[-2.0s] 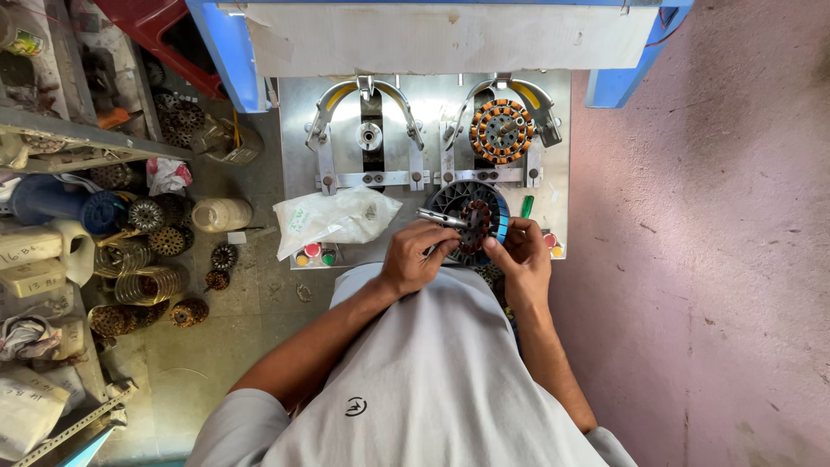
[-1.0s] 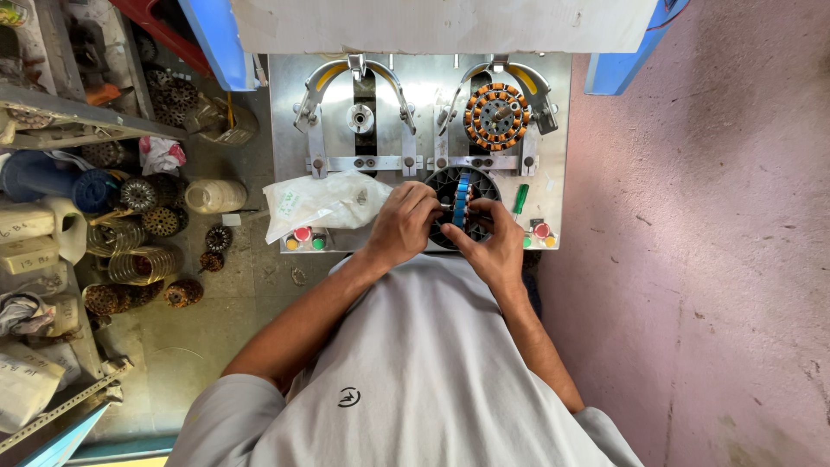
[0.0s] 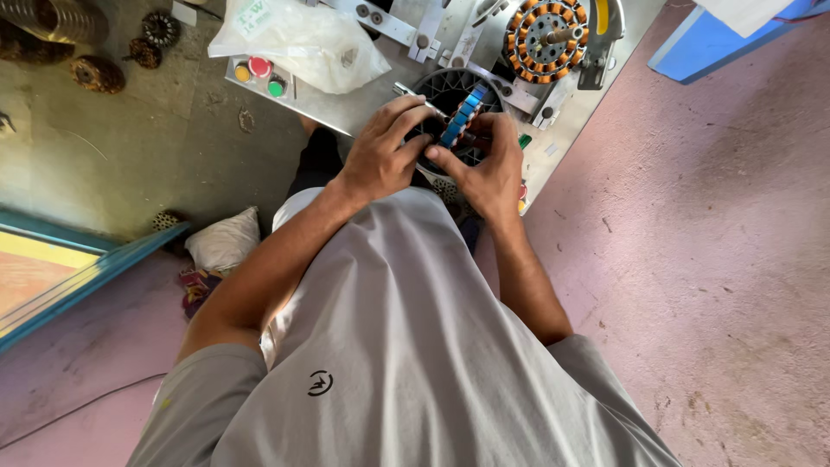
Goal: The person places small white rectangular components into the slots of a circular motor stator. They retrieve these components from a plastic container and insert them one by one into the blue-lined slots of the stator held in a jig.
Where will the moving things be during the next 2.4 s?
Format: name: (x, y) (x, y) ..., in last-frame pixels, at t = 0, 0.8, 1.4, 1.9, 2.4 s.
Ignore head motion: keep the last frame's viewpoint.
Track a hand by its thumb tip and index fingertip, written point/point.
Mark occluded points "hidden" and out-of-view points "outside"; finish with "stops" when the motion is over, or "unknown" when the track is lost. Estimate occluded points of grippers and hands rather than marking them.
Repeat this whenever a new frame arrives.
blue-rimmed stator with metal shaft: (463, 117) (221, 291) stops
left hand: (420, 144)/(426, 137) outside outside outside outside
right hand: (430, 153)/(472, 129) (60, 166)/(46, 115) outside outside outside

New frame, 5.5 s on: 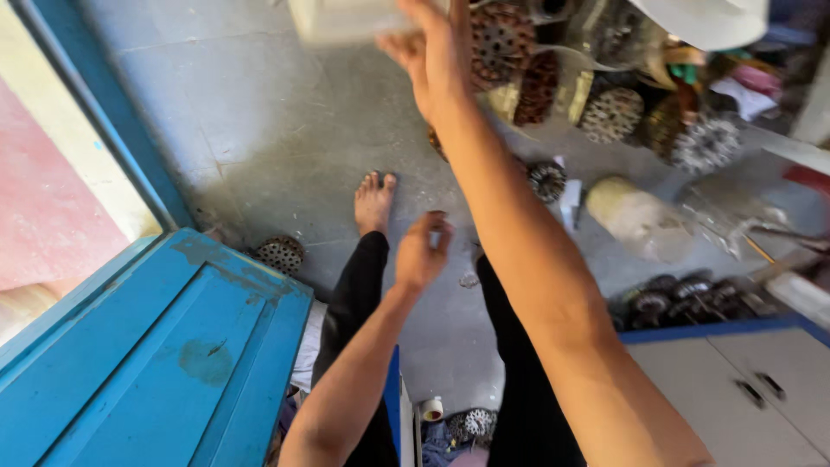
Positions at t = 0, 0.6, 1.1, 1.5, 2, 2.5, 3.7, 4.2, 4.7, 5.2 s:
translucent plastic container of white pieces: (357, 23) outside outside outside hidden hidden outside outside stops
translucent plastic lid marked 14-SS: (357, 10) outside outside outside hidden outside hidden hidden hidden hidden
left hand: (446, 231)/(439, 219) (617, 397)/(595, 363) outside outside outside outside outside outside outside outside
right hand: (428, 32)/(431, 13) outside outside outside unknown

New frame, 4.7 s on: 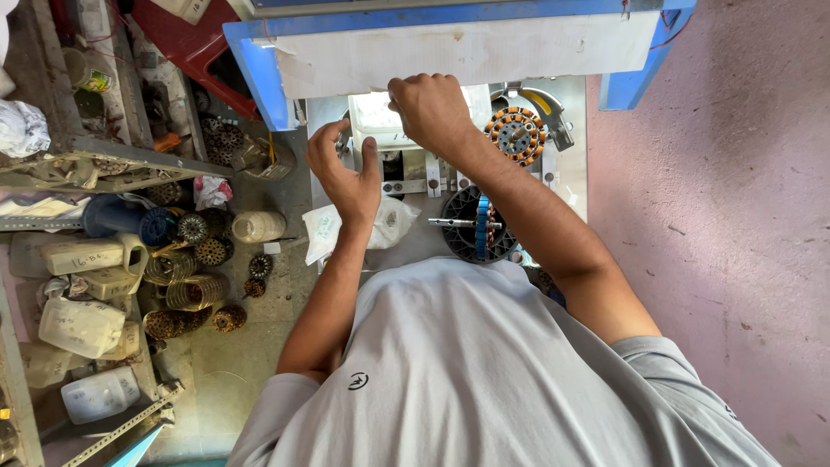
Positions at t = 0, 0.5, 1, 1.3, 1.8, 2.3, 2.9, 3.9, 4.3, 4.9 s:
blue-rimmed stator with metal shaft: (484, 226) (484, 226) (484, 226) (484, 226) (484, 226) (484, 226) (456, 205) stops
small white rectangular insert: hidden hidden (450, 139) (493, 183) (488, 213) (479, 206) (459, 213) (454, 215) (454, 216) hidden
left hand: (375, 140)/(347, 122) (405, 114)/(398, 91) (445, 147)/(440, 139) (487, 192)/(485, 181) (481, 213)/(479, 214) (454, 210)/(451, 193) (447, 217)/(447, 210) stops
right hand: (399, 104)/(407, 105) (411, 89)/(413, 86) (457, 141)/(459, 130) (494, 189)/(504, 181) (490, 218)/(496, 201) (485, 213)/(488, 200) (467, 217)/(465, 211) (461, 217)/(463, 214) (464, 218)/(464, 217) (478, 183)/(480, 178)

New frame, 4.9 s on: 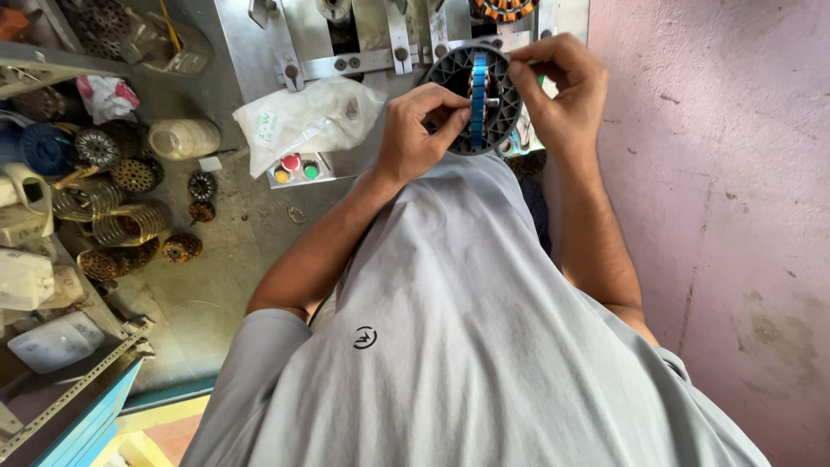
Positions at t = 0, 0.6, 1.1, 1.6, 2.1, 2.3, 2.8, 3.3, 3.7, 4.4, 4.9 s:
blue-rimmed stator with metal shaft: (479, 97) (505, 122) stops
left hand: (466, 112)/(465, 105) (373, 13)/outside (370, 4)/outside (376, 5)/outside (415, 30)/outside (415, 4)/outside outside outside outside outside outside
right hand: (508, 61)/(512, 54) outside outside outside outside outside outside outside outside outside outside

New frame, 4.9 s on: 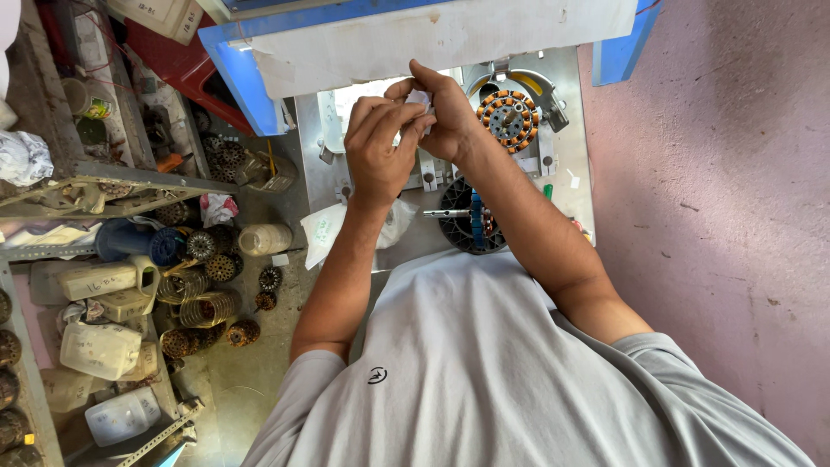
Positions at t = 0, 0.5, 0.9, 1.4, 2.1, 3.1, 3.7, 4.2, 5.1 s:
blue-rimmed stator with metal shaft: (477, 217) (477, 217) (477, 217) (477, 217) (477, 217) (477, 217) (462, 175) stops
small white rectangular insert: hidden (406, 101) (405, 143) (406, 161) (479, 179) (474, 196) (471, 175) (468, 180) (466, 180)
left hand: (431, 116)/(420, 108) (397, 102)/(403, 84) (397, 144)/(399, 136) (406, 164)/(409, 155) (472, 184)/(472, 174) (463, 201)/(465, 198) (477, 222)/(467, 147) (459, 187)/(455, 176) (455, 182)/(457, 177)
right hand: (418, 63)/(400, 93) (443, 64)/(459, 114) (461, 124)/(476, 169) (461, 153)/(455, 180) (482, 187)/(489, 179) (476, 198)/(478, 182) (477, 178)/(479, 169) (474, 176)/(476, 169) (472, 182)/(475, 175)

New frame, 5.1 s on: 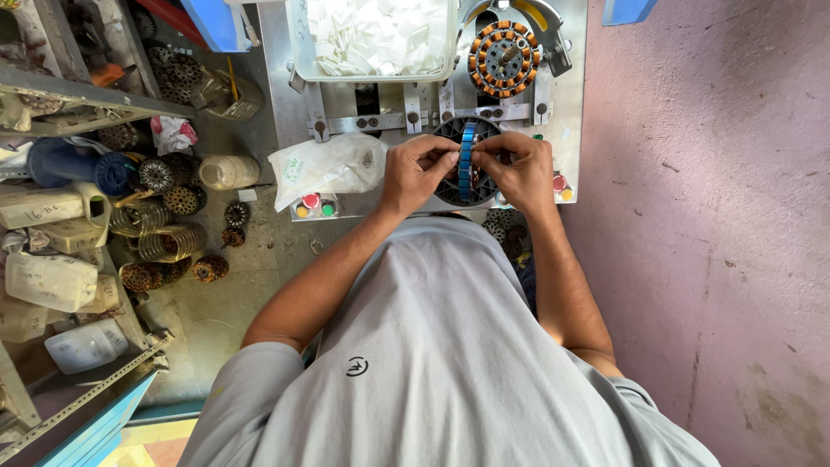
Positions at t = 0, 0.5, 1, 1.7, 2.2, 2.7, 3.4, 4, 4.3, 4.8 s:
bunch of small white inserts: hidden (500, 172) (506, 189) (513, 187) (516, 195) hidden hidden hidden hidden hidden
small white rectangular insert: hidden hidden hidden (469, 160) (468, 162) (473, 152) (477, 165) (483, 166) (486, 165) (487, 178)
left hand: (455, 155)/(458, 149) (481, 169)/(486, 156) (503, 193)/(496, 183) (470, 147)/(469, 140) (468, 152)/(471, 147) (471, 159)/(476, 153) (470, 164)/(469, 159) (481, 169)/(477, 163) (479, 171)/(479, 162) (477, 185)/(478, 180)
right hand: (474, 155)/(478, 147) (512, 130)/(481, 134) (533, 132)/(483, 149) (481, 172)/(489, 158) (533, 145)/(517, 184) (506, 155)/(498, 153) (478, 175)/(490, 164) (488, 168)/(496, 165) (490, 170)/(499, 163) (488, 179)/(496, 178)

